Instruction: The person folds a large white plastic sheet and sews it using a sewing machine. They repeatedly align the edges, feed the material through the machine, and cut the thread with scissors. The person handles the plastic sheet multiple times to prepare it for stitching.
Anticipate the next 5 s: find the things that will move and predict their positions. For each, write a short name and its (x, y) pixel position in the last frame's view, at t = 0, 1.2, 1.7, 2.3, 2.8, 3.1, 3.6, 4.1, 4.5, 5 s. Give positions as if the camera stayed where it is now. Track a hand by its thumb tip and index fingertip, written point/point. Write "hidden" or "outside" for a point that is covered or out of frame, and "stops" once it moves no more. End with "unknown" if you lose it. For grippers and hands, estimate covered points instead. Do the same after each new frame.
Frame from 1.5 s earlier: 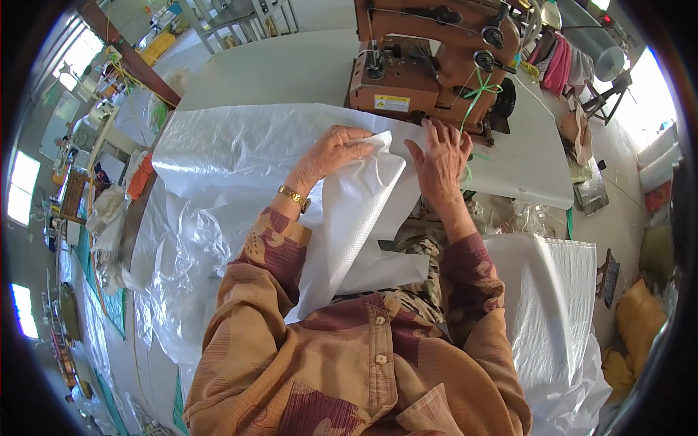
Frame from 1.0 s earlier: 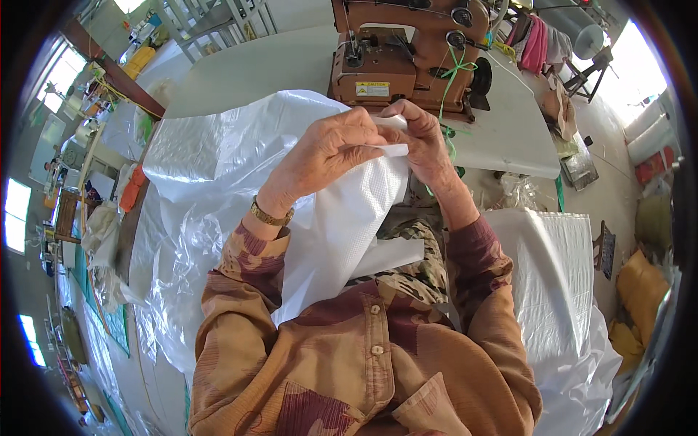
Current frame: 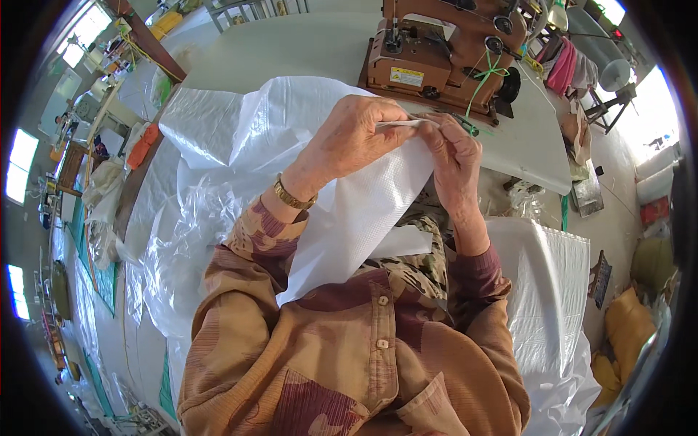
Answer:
large white woven plastic sheet: (338, 196) (323, 205) (325, 204) (347, 187) (344, 181) (350, 188) (338, 200) (346, 202) (347, 213) (353, 214)
left hand: (411, 132)/(405, 124) (343, 138)/(319, 130) (341, 137)/(338, 98) (369, 89)/(342, 96) (365, 80)/(338, 86) (341, 69)/(318, 80) (342, 75)/(315, 89) (336, 79)/(319, 91) (320, 89)/(318, 98) (330, 99)/(330, 103)
right hand: (423, 126)/(418, 125) (482, 151)/(479, 147) (450, 140)/(449, 128) (446, 140)/(446, 133) (379, 165)/(369, 163) (369, 218)/(380, 215) (358, 155)/(359, 142) (369, 139)/(366, 134) (366, 130)/(368, 133) (383, 120)/(379, 116)

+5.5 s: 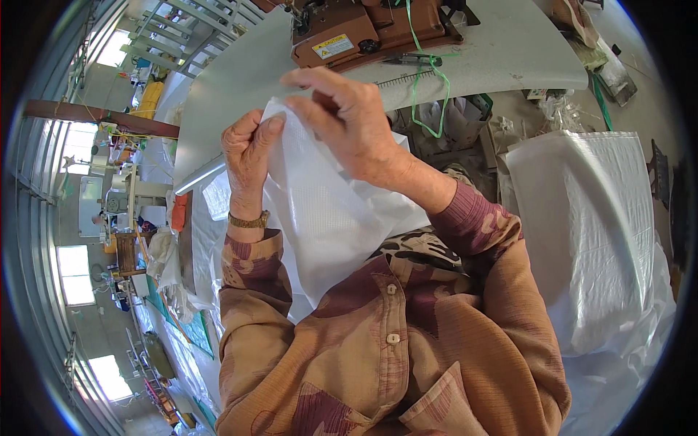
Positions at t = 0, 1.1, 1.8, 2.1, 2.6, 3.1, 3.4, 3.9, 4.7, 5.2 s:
large white woven plastic sheet: (318, 209) (298, 194) (306, 218) (293, 207) (319, 191) (356, 172) (340, 167) (300, 133) (347, 149) (344, 162)
left hand: (277, 117)/(279, 125) (202, 115)/(200, 114) (237, 158)/(244, 140) (202, 128)/(214, 116) (238, 91)/(248, 80) (263, 80)/(272, 70) (182, 43)/(193, 33) (149, 25)/(162, 8) (259, 19)/(267, 6) (250, 33)/(254, 17)
right hand: (292, 105)/(299, 93) (328, 175)/(323, 173) (296, 190)/(284, 156) (319, 195)/(314, 176) (415, 220)/(421, 197) (439, 176)/(428, 169) (454, 193)/(455, 179) (488, 195)/(505, 203) (372, 170)/(381, 137) (389, 195)/(394, 179)

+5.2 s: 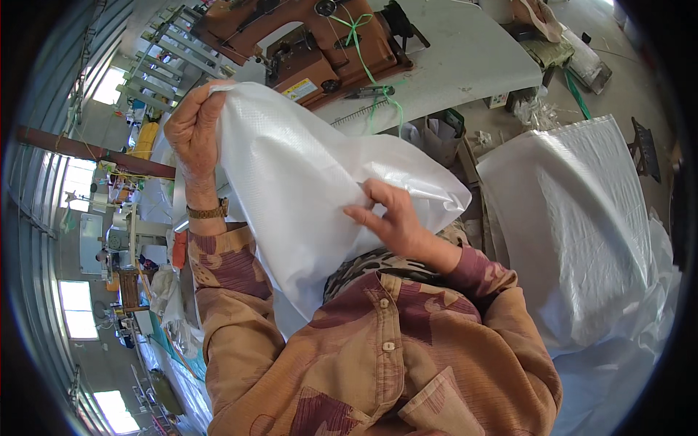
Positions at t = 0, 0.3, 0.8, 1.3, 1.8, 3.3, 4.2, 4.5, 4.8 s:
large white woven plastic sheet: (305, 191) (295, 201) (296, 198) (295, 196) (302, 197) (328, 241) (330, 246) (318, 231) (294, 246)
left hand: (221, 93)/(223, 78) (215, 100)/(218, 88) (204, 109)/(210, 96) (202, 114)/(207, 101) (172, 135)/(179, 124) (338, 166)/(335, 170) (331, 159)/(332, 169) (281, 137)/(279, 140) (274, 157)/(272, 153)
right hand: (354, 216)/(356, 202) (341, 235)/(349, 229) (332, 199)/(332, 179) (355, 204)/(360, 216) (374, 160)/(384, 150) (353, 176)/(370, 188) (352, 193)/(338, 158) (373, 204)/(362, 171) (299, 172)/(304, 164)

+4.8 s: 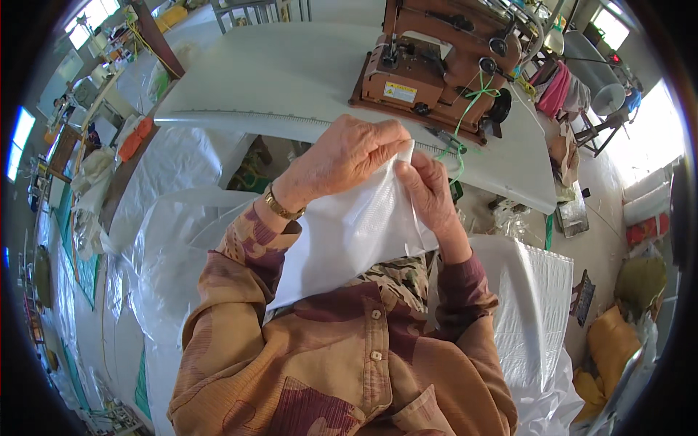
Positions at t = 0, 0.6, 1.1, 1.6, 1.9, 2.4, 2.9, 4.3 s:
large white woven plastic sheet: (344, 229) (335, 207) (331, 208) (345, 190) (358, 166) (363, 158) (363, 158) (360, 148)
left hand: (405, 146)/(399, 139) (405, 107)/(395, 116) (391, 102)/(390, 109) (394, 92)/(387, 93) (395, 71)/(391, 76) (381, 67)/(377, 67) (374, 58)/(371, 58) (371, 55)/(370, 55)
right hand: (394, 168)/(388, 162) (407, 143)/(414, 106) (399, 141)/(401, 106) (414, 133)/(407, 112) (400, 95)/(401, 73) (395, 82)/(393, 73) (400, 80)/(393, 69) (391, 84)/(390, 71)

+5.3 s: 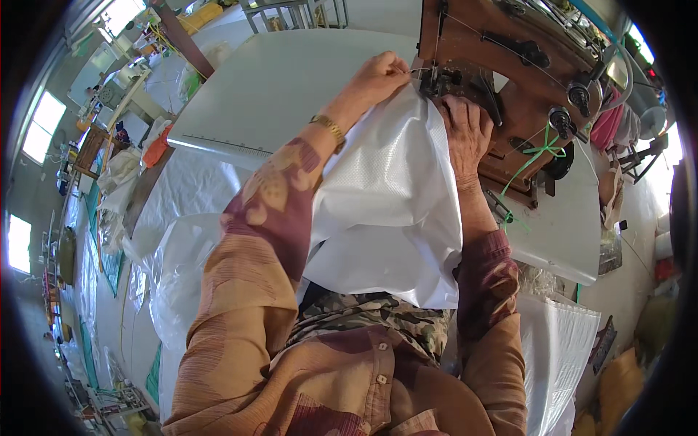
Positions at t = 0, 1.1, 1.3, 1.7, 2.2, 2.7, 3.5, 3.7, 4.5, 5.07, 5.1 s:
large white woven plastic sheet: (382, 202) (294, 266) (289, 275) (312, 249) (323, 255) (311, 271) (307, 277) (305, 278) (305, 266) (313, 266) (314, 264)
left hand: (409, 76)/(403, 70) (108, 309)/(97, 260) (97, 297)/(96, 242) (201, 252)/(198, 225) (362, 337)/(342, 318) (315, 263)/(318, 264) (299, 221)/(301, 220) (298, 221)/(299, 221) (263, 249)/(269, 247) (334, 318)/(325, 310) (338, 319)/(329, 311)
right hand: (432, 120)/(436, 97) (444, 227)/(433, 237) (411, 255)/(379, 262) (333, 318)/(323, 303) (305, 332)/(302, 315) (381, 252)/(375, 247) (327, 302)/(323, 307) (328, 303)/(324, 308) (376, 199)/(376, 190) (332, 343)/(345, 343) (332, 341)/(346, 343)

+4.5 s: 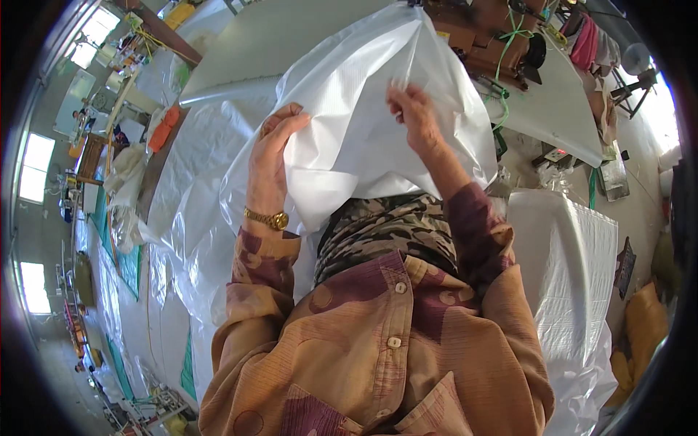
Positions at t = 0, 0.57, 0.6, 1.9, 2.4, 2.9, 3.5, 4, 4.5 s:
large white woven plastic sheet: (344, 125) (350, 128) (350, 128) (348, 123) (321, 144) (317, 145) (320, 109) (276, 111) (292, 131)
left hand: (305, 113)/(308, 114) (375, 182)/(366, 177) (379, 185)/(369, 180) (357, 158)/(351, 172) (386, 178)/(375, 180) (380, 187)/(373, 188) (300, 118)/(293, 123) (312, 185)/(316, 179) (347, 187)/(347, 182)
right hand: (390, 86)/(388, 87) (379, 204)/(392, 206) (378, 206)/(392, 208) (467, 185)/(474, 185) (392, 217)/(405, 218) (380, 223)/(385, 219) (291, 167)/(285, 134) (320, 178)/(318, 165) (330, 208)/(325, 199)

